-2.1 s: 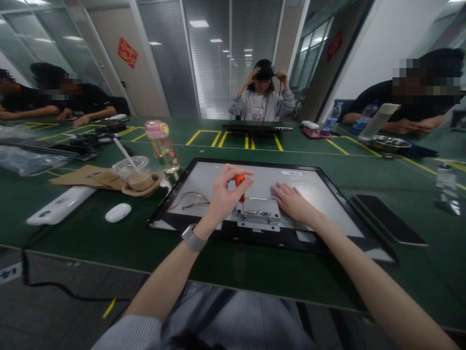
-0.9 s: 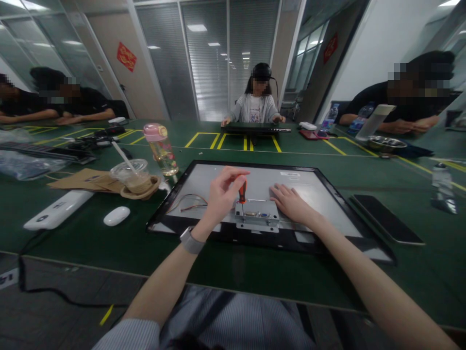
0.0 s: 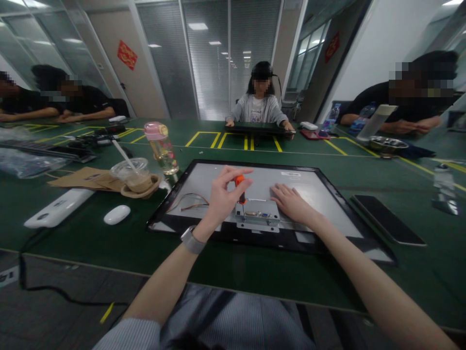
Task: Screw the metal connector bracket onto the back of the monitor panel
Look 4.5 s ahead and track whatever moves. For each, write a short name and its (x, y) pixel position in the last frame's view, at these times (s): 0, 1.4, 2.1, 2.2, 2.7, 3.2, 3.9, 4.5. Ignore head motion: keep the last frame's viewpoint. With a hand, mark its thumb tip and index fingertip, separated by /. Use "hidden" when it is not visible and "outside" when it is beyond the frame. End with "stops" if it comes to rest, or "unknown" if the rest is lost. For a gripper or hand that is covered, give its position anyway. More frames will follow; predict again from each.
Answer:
left hand: (249, 179)/(253, 171) (249, 180)/(251, 171) (247, 178)/(251, 179) (244, 176)/(251, 176) (244, 176)/(252, 179) (240, 174)/(250, 175) (249, 179)/(254, 181) (241, 174)/(252, 177)

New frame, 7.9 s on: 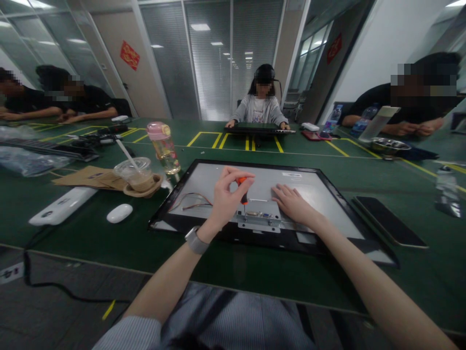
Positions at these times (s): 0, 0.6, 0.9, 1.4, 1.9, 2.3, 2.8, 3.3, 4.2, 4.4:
left hand: (251, 179)/(253, 178) (244, 174)/(251, 176) (249, 178)/(253, 180) (248, 177)/(254, 176) (246, 178)/(256, 177) (247, 177)/(249, 175) (246, 178)/(252, 175) (240, 176)/(251, 173) (252, 181)/(255, 176) (248, 179)/(256, 177)

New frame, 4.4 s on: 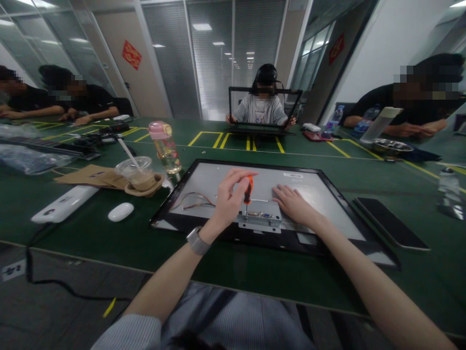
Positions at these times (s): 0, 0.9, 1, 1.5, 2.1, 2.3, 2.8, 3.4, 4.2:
orange and black screwdriver: (248, 194) (246, 194) (246, 194) (248, 194) (245, 194) (247, 193) (250, 194) (249, 189) (267, 199)
left hand: (249, 179)/(257, 177) (247, 178)/(256, 173) (242, 176)/(256, 171) (252, 180)/(255, 169) (249, 179)/(255, 174) (246, 178)/(254, 170) (251, 184)/(263, 175) (251, 182)/(251, 166) (270, 196)/(275, 185)

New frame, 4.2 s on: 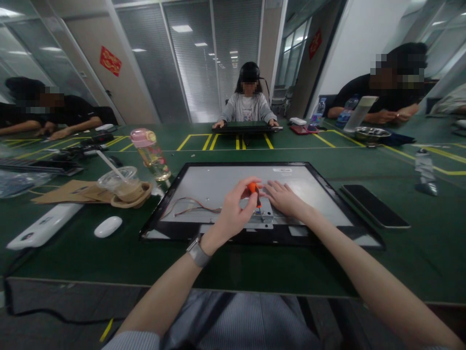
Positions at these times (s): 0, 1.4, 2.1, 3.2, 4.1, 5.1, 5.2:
left hand: (258, 195)/(262, 183) (252, 188)/(262, 179) (258, 193)/(262, 181) (245, 185)/(254, 174) (239, 179)/(244, 173) (252, 189)/(248, 180) (247, 186)/(249, 180)
right hand: (267, 195)/(264, 186) (267, 195)/(264, 186) (267, 196)/(264, 186) (266, 196)/(262, 187) (273, 221)/(260, 200) stops

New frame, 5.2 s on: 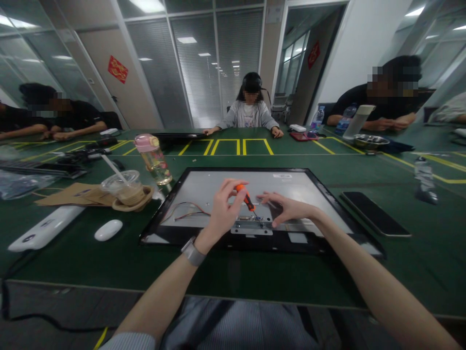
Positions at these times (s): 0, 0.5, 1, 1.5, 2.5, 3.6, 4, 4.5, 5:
orange and black screwdriver: (248, 202) (248, 201) (227, 194) (234, 197) (238, 200) (235, 200) stops
left hand: (247, 192)/(248, 185) (250, 194)/(247, 177) (233, 183)/(227, 168) (242, 189)/(239, 175) (247, 196)/(246, 183) (243, 188)/(243, 184) (232, 184)/(241, 180) (231, 181)/(239, 182) (230, 180)/(239, 175)

